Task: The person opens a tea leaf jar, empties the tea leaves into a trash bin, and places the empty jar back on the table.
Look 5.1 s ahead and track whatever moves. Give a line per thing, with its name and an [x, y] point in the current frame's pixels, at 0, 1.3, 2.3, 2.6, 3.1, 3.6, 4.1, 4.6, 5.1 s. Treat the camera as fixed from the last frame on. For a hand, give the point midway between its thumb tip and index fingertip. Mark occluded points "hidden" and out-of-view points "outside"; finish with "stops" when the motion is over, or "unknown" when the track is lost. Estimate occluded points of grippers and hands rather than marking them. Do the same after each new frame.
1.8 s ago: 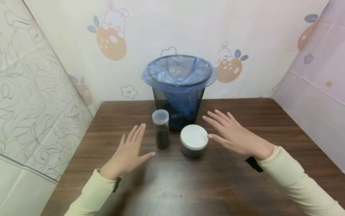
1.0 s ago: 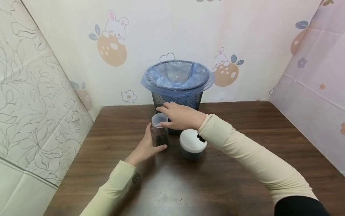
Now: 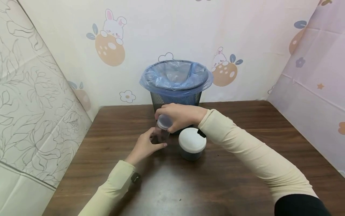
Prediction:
tall narrow clear jar: [161, 134] [160, 139] [154, 145] [153, 145] [154, 145] [147, 132] [142, 102] [146, 77] [149, 66]
small translucent lid: [165, 121] [204, 125] [232, 144] [230, 147] [229, 148] stops
left hand: [169, 139] [162, 147] [156, 152] [155, 152] [156, 152] [151, 139] [148, 106] [151, 82] [153, 67]
right hand: [169, 126] [208, 130] [233, 147] [232, 149] [230, 151] [226, 114] [221, 71] [213, 62] [209, 67]

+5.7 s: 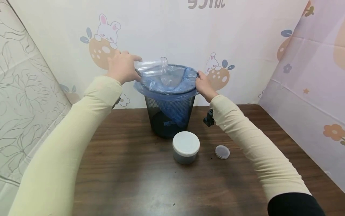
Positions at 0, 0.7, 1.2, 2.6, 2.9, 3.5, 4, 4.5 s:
tall narrow clear jar: [144, 68] [147, 71] [149, 71] [151, 70] [151, 70] [151, 70] [153, 70] [154, 71]
left hand: [145, 68] [149, 66] [150, 65] [152, 59] [152, 60] stops

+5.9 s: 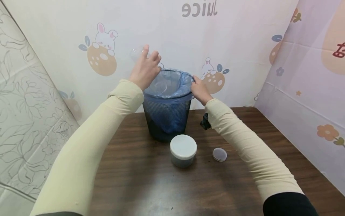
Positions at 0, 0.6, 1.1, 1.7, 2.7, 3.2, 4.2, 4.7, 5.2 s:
tall narrow clear jar: [154, 79] [152, 76] [153, 74] [148, 81] [147, 135] [149, 143] stops
left hand: [158, 68] [154, 66] [154, 63] [150, 83] [156, 132] [156, 142] [150, 148] [159, 174] [177, 162]
right hand: [199, 77] [199, 74] [179, 69] [169, 66] [146, 122] [148, 131] [159, 127] [178, 143] [180, 149]

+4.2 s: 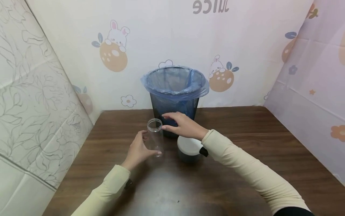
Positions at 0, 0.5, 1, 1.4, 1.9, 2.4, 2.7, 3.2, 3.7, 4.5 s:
wide clear plastic jar: [190, 155] [190, 155] [189, 157] [187, 156] [187, 150] [186, 150] [188, 150] [185, 149] [183, 150] [183, 153]
wide white lid: [189, 146] [189, 146] [188, 144] [187, 141] [188, 141] [188, 139] [193, 134] [201, 128] [205, 126] [200, 138]
left hand: [159, 143] [166, 168] [184, 158] [192, 153] [192, 149] [191, 149] [192, 150] [189, 151] [187, 153] [187, 156]
right hand: [167, 123] [185, 139] [187, 145] [188, 142] [188, 140] [189, 140] [194, 136] [202, 129] [207, 127] [203, 139]

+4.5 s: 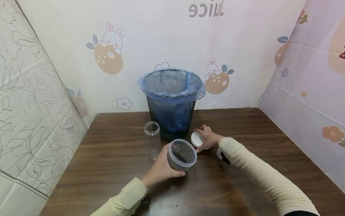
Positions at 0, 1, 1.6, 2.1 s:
wide clear plastic jar: [181, 155] [183, 157] [184, 149] [179, 119]
wide white lid: [198, 140] [200, 141] [204, 143] [204, 143]
left hand: [185, 158] [187, 160] [188, 151] [183, 121]
right hand: [200, 141] [202, 141] [207, 121] [217, 93]

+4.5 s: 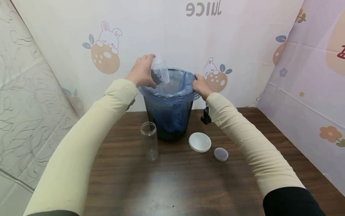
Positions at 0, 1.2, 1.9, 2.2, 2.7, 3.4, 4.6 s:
wide clear plastic jar: [157, 71] [161, 76] [163, 78] [163, 78] [164, 77] [168, 79] [166, 72]
left hand: [161, 70] [163, 70] [165, 68] [165, 68] [166, 68] [171, 71] [169, 71]

